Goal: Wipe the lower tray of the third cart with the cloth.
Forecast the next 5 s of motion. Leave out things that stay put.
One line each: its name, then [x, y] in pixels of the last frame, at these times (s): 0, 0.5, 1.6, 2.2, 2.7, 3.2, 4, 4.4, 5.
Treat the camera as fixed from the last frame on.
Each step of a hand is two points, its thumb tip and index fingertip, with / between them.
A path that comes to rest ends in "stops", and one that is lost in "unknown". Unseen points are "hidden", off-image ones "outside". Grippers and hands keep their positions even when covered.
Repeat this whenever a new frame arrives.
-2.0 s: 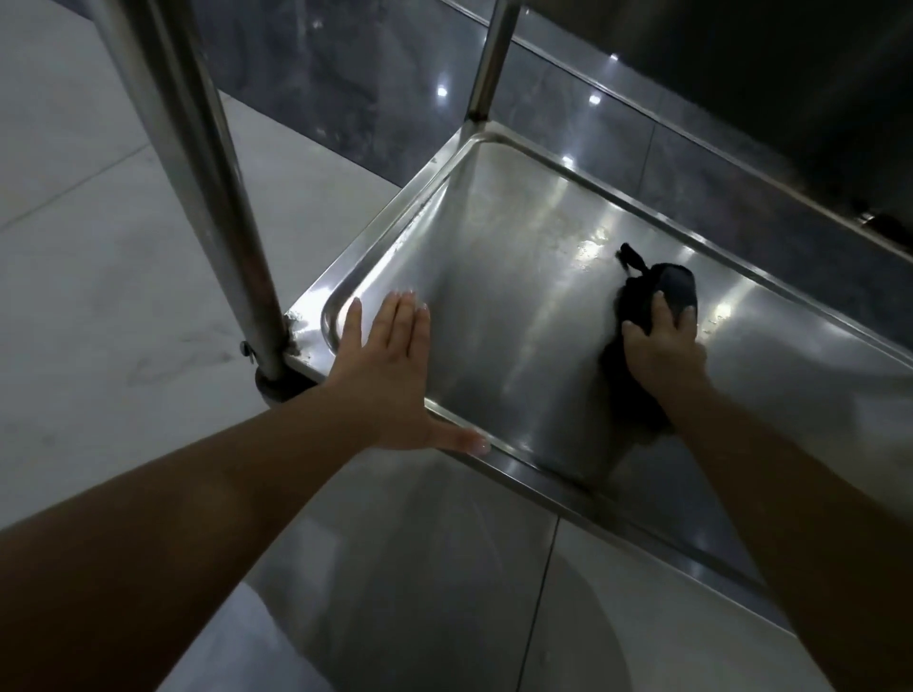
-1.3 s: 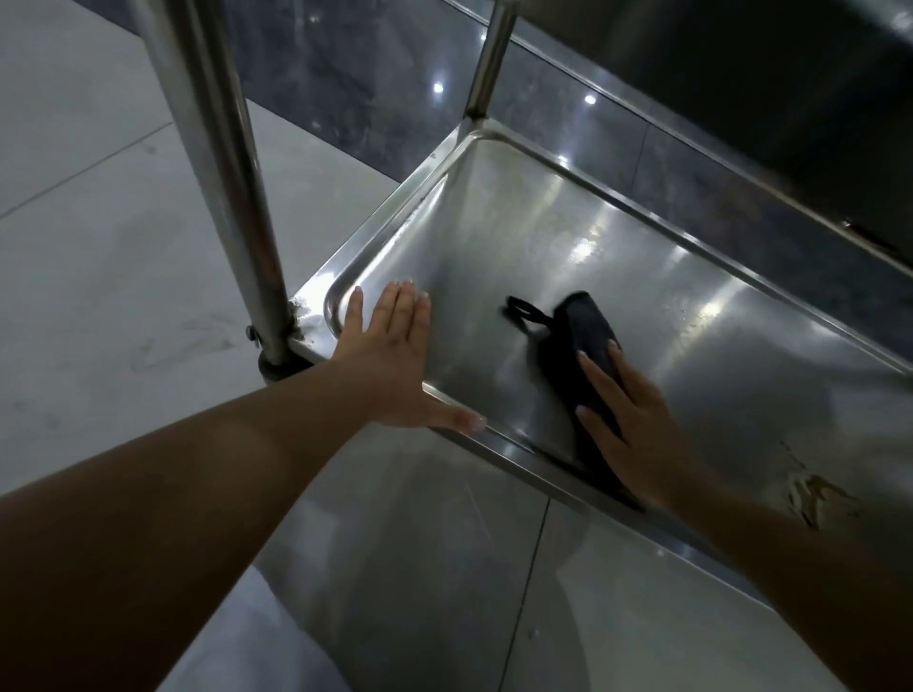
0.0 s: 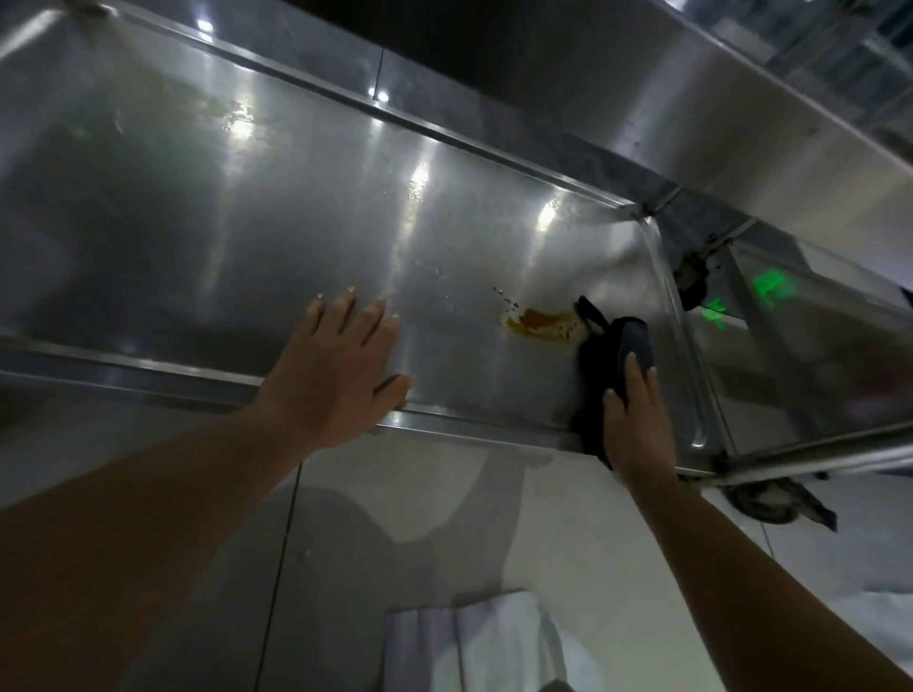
dark gray cloth with yellow lining: [616, 374] [476, 297] [558, 339] [641, 350] [553, 238] [518, 297] [427, 301] [637, 358] [480, 273]
left hand: [402, 376]/[379, 325] [400, 373]/[380, 323] [402, 350]/[386, 294] [410, 343]/[380, 299] [419, 336]/[392, 285] [404, 344]/[386, 297] [364, 331]/[331, 288] [370, 336]/[334, 290] [375, 337]/[339, 286]
right hand: [609, 389]/[629, 355] [468, 330]/[465, 288] [551, 364]/[554, 325] [624, 360]/[638, 331] [535, 239]/[537, 220] [517, 317]/[509, 280] [429, 340]/[416, 296] [620, 375]/[631, 341] [487, 302]/[478, 262]

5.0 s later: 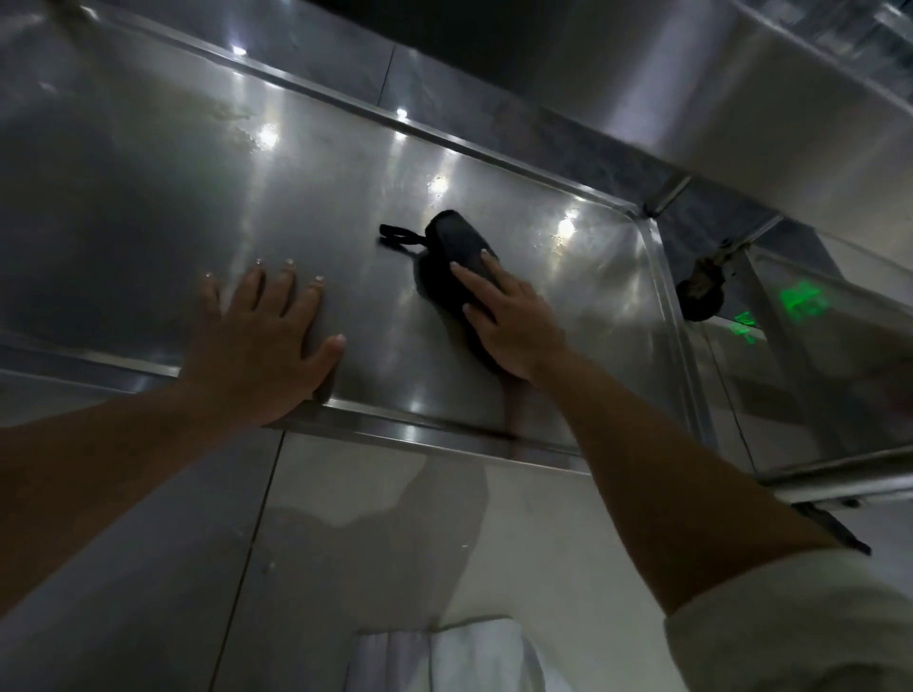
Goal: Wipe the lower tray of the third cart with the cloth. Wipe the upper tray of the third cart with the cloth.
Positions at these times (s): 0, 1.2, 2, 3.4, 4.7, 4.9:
dark gray cloth with yellow lining: [461, 274] [389, 344] [103, 308] [263, 326] [177, 251] [173, 255]
left hand: [339, 338]/[309, 286] [204, 346]/[227, 283] [30, 221]/[35, 232] [98, 284]/[81, 242] [151, 124]/[145, 135] [124, 128]/[121, 139]
right hand: [467, 305]/[459, 262] [407, 315]/[375, 261] [153, 309]/[118, 253] [410, 345]/[421, 321] [319, 300]/[354, 258] [232, 294]/[264, 270]

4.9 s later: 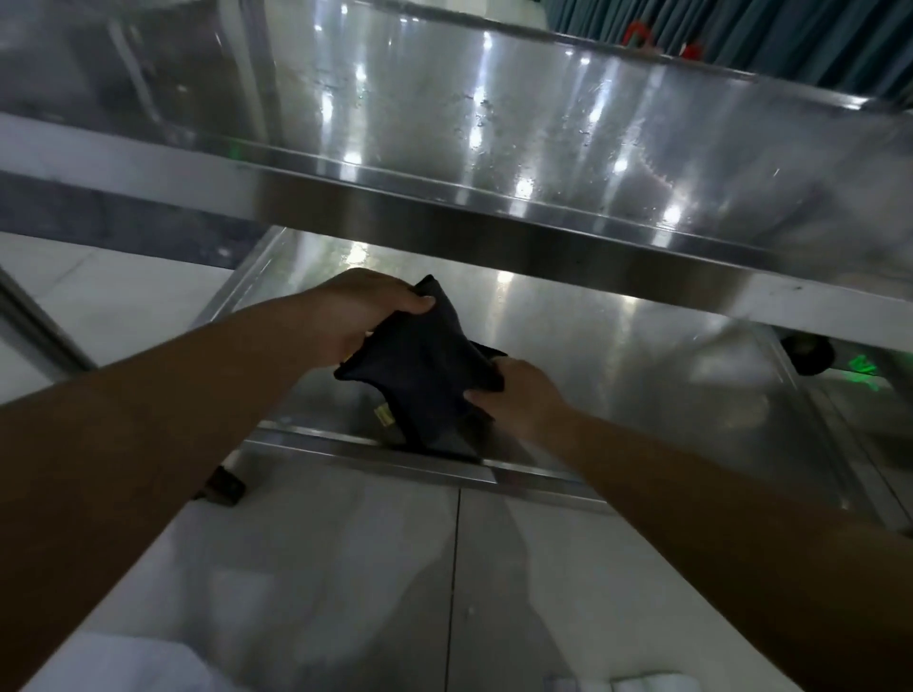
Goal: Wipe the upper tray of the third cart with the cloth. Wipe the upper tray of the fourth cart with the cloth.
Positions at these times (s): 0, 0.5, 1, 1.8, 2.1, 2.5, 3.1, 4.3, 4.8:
dark gray cloth with yellow lining: [425, 371] [482, 399] [442, 375] [410, 290] [335, 286] [545, 323] [721, 426] [760, 489] hidden
left hand: [434, 308]/[427, 312] [429, 320]/[412, 291] [326, 398]/[308, 342] [324, 384]/[289, 333] [322, 385]/[290, 334] [345, 379]/[306, 333] [469, 403]/[424, 341] [393, 353]/[467, 424] unknown
right hand: [464, 393]/[475, 374] [546, 379]/[562, 341] [403, 401]/[397, 362] [376, 291]/[384, 267] [299, 293]/[308, 268] [502, 322]/[527, 303] [683, 438]/[704, 407] unknown

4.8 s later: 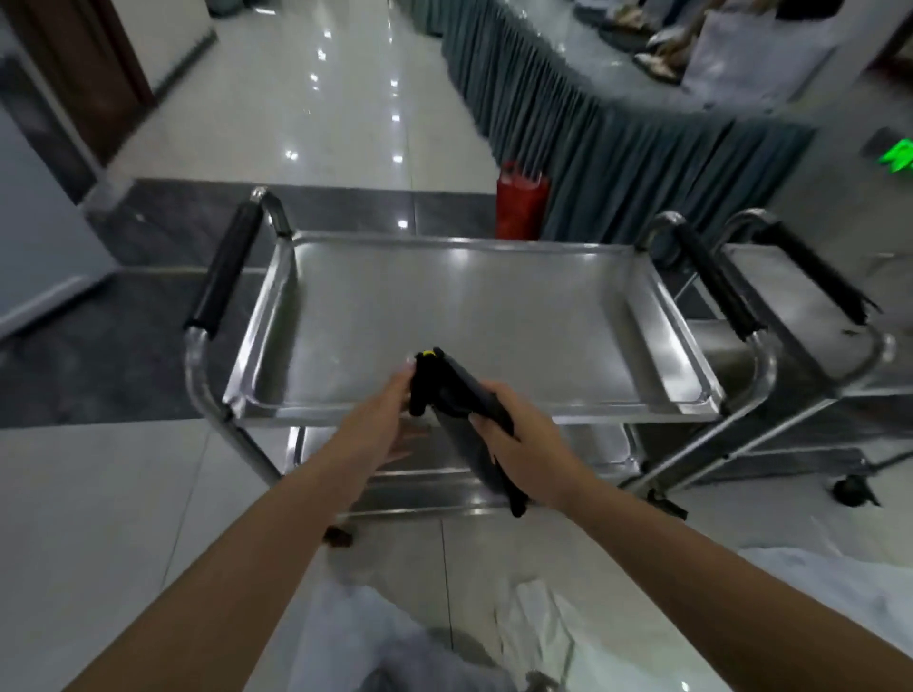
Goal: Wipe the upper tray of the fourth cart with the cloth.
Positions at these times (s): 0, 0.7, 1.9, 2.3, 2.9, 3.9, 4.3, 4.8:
dark gray cloth with yellow lining: [466, 417] [871, 309] outside outside outside [877, 352] [843, 319] [879, 332]
left hand: [410, 356]/[428, 384] [865, 229]/[875, 240] outside outside [896, 359]/[865, 353] [868, 356]/[806, 329] [851, 337]/[807, 332] [831, 327]/[796, 319]
right hand: [477, 416]/[469, 406] [886, 285]/[871, 273] outside outside outside [891, 367]/[862, 348] [846, 326]/[820, 309] [878, 343]/[856, 323]

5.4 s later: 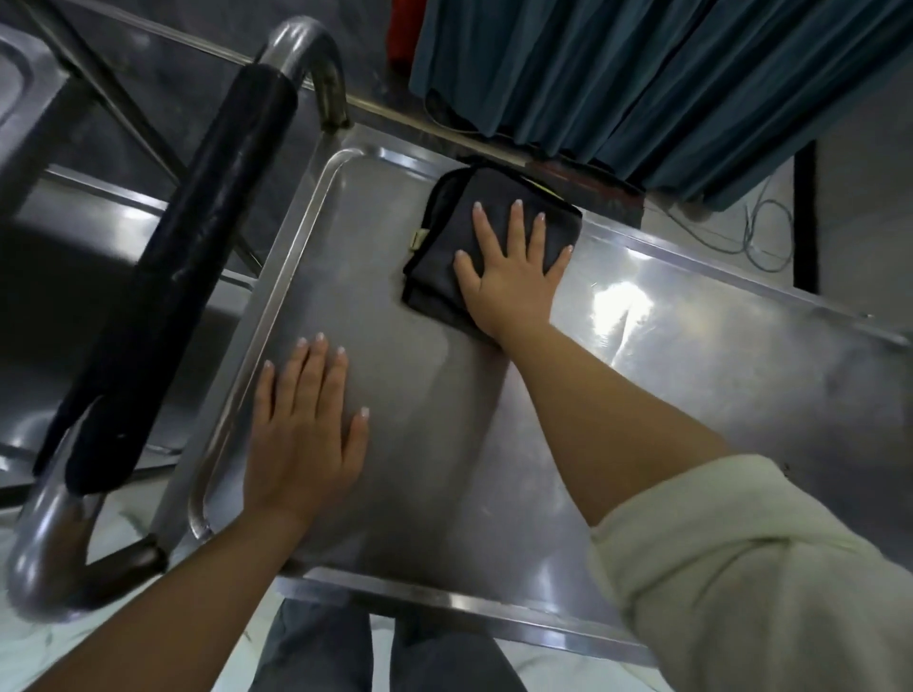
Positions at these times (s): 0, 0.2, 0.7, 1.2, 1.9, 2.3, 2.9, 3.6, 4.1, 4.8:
dark gray cloth with yellow lining: [492, 250] [535, 299] [540, 524] [605, 353] [662, 510] [710, 339] [717, 527] [774, 504] [846, 356] [884, 516]
left hand: [359, 407]/[334, 350] [361, 406]/[341, 350] [433, 412]/[430, 359] [461, 407]/[456, 356] [560, 383]/[526, 337] [579, 365]/[564, 321] [590, 345]/[582, 309] [687, 415]/[665, 366] [691, 411]/[668, 363] [695, 420]/[683, 372]
right hand: [462, 255]/[482, 209] [505, 304]/[533, 262] [508, 534]/[543, 482] [572, 351]/[606, 313] [628, 529]/[654, 469] [680, 346]/[704, 304] [680, 540]/[721, 493] [752, 530]/[770, 470] [817, 357]/[845, 326] [846, 523]/[876, 478]

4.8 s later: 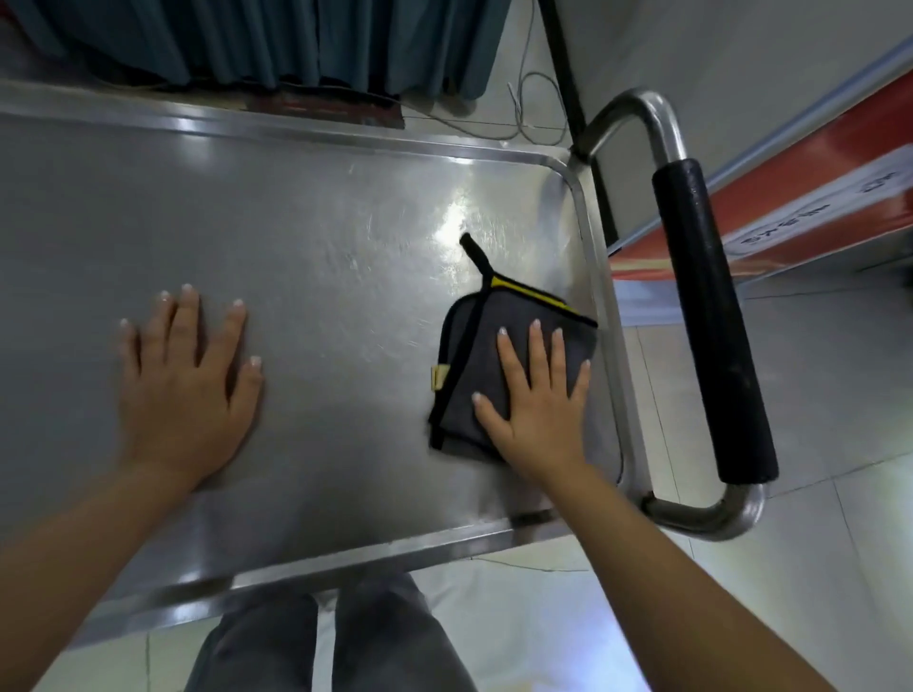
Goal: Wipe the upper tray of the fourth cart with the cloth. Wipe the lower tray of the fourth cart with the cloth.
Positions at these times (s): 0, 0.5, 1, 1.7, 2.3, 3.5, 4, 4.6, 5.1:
dark gray cloth with yellow lining: [514, 371] [553, 314] [384, 507] [261, 538] [349, 676] [415, 492] [364, 465] [449, 431] [397, 442]
left hand: [250, 354]/[229, 299] [256, 352]/[231, 297] [247, 366]/[232, 309] [12, 646]/[32, 498] outside/[102, 679] [313, 486]/[299, 450] [300, 470]/[277, 435] stops
right hand: [478, 394]/[505, 334] [520, 326]/[547, 276] [313, 534]/[389, 455] [161, 590]/[248, 486] outside/[335, 646] [406, 493]/[409, 472] [331, 477]/[331, 439] [424, 432]/[438, 398] [375, 450]/[374, 417]

